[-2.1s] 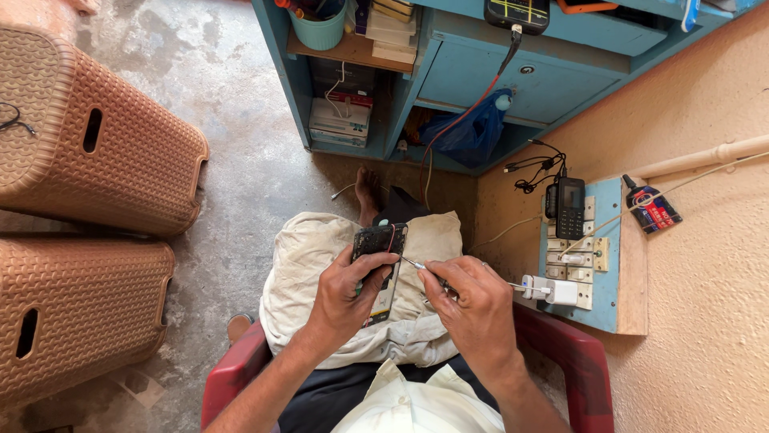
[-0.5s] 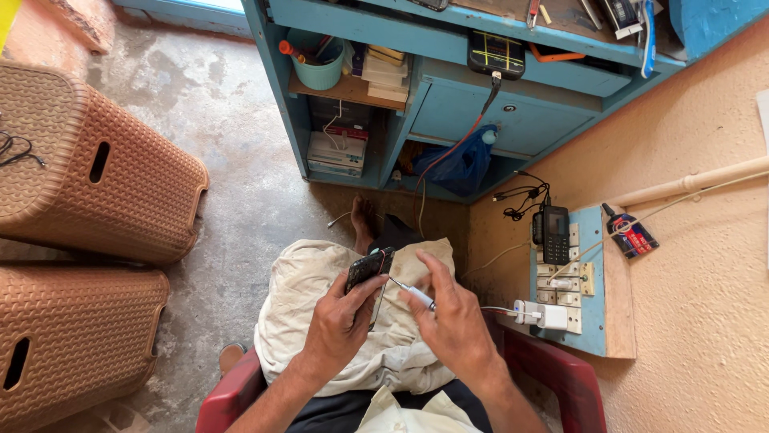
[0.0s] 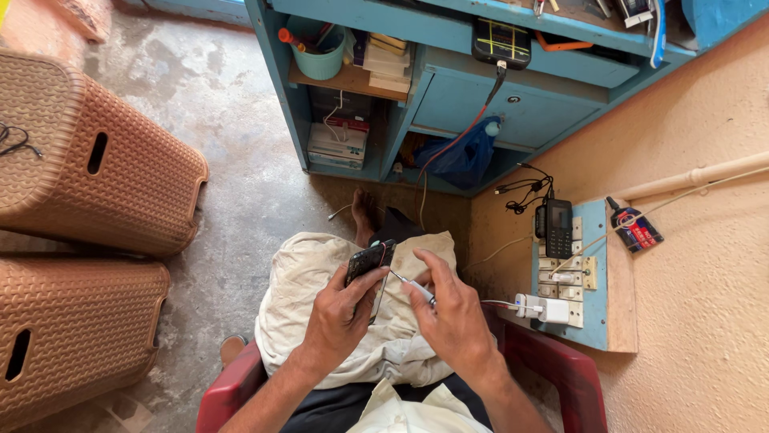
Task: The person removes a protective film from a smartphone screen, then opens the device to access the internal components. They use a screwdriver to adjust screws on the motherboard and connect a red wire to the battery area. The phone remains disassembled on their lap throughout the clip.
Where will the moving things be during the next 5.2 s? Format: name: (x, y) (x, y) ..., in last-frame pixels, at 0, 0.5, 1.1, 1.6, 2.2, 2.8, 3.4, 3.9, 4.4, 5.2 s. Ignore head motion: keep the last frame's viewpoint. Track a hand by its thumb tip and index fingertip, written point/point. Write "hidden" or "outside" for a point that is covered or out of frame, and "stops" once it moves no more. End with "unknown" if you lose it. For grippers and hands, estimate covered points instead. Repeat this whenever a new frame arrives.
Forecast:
opened smartphone with red band: (367, 279) (366, 280) (368, 281) (364, 294) (369, 300) (370, 299) (370, 300) (374, 301) (365, 297) (361, 294)
small precision screwdriver: (423, 292) (422, 292) (424, 292) (437, 281) (423, 284) (424, 280) (422, 276) (424, 273) (458, 241) (504, 152)
right hand: (408, 288)/(419, 250) (409, 284)/(418, 252) (409, 287)/(416, 253) (425, 283)/(431, 252) (405, 279)/(399, 277) (402, 279)/(400, 280) (400, 276)/(401, 280) (400, 269)/(401, 271) (446, 239)/(442, 218) (499, 156)/(505, 135)

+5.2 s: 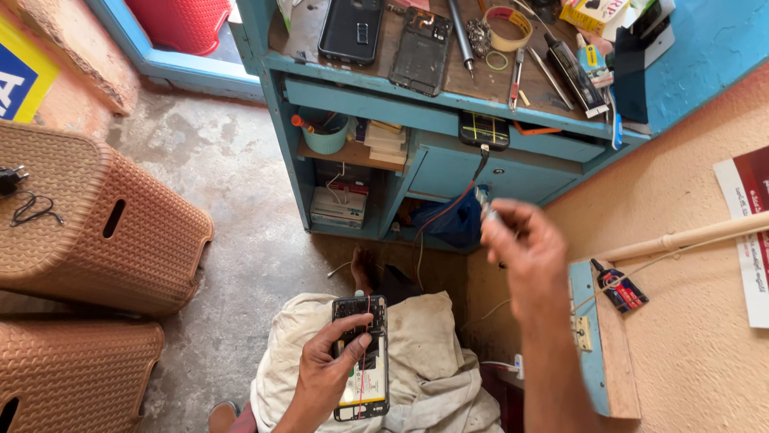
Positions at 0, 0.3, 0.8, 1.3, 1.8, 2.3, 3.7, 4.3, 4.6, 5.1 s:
opened smartphone with red band: (361, 357) (357, 356) (360, 364) (359, 364) (367, 351) (378, 358) (379, 365) (375, 362) (374, 359) (370, 349)
small precision screwdriver: (493, 219) (486, 83) (448, 40) (450, 40) (427, 277) (418, 347) (435, 356) (406, 354) (397, 349) (400, 354)
left hand: (368, 339)/(372, 320) (365, 343)/(367, 323) (366, 351)/(368, 332) (364, 350)/(367, 332) (373, 337)/(376, 321) (383, 341)/(390, 329) (388, 349)/(398, 337) (385, 346)/(344, 285) (383, 348)/(344, 288) (378, 348)/(345, 294)
right hand: (489, 223)/(493, 204) (474, 78)/(477, 70) (434, 40)/(439, 30) (436, 39)/(442, 27) (437, 277)/(430, 268) (421, 342)/(412, 338) (425, 364)/(427, 345) (401, 357)/(405, 341) (386, 356)/(392, 339) (381, 366)/(394, 336)

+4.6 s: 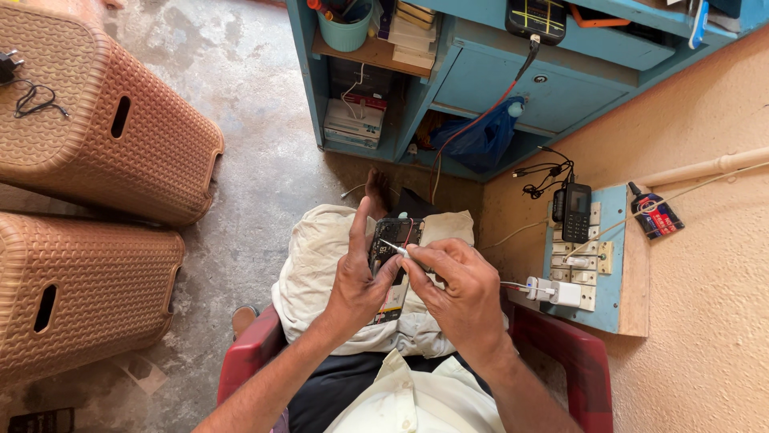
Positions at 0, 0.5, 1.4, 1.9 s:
opened smartphone with red band: (390, 269) (387, 260) (374, 247) (372, 240)
small precision screwdriver: (416, 259) (418, 263) (403, 247) (400, 243)
left hand: (399, 260)/(362, 199) (394, 260)/(364, 204) (383, 247)/(347, 189) (381, 244)/(344, 187)
right hand: (405, 265)/(411, 249) (400, 273)/(413, 246) (386, 259)/(401, 232) (385, 246)/(396, 234)

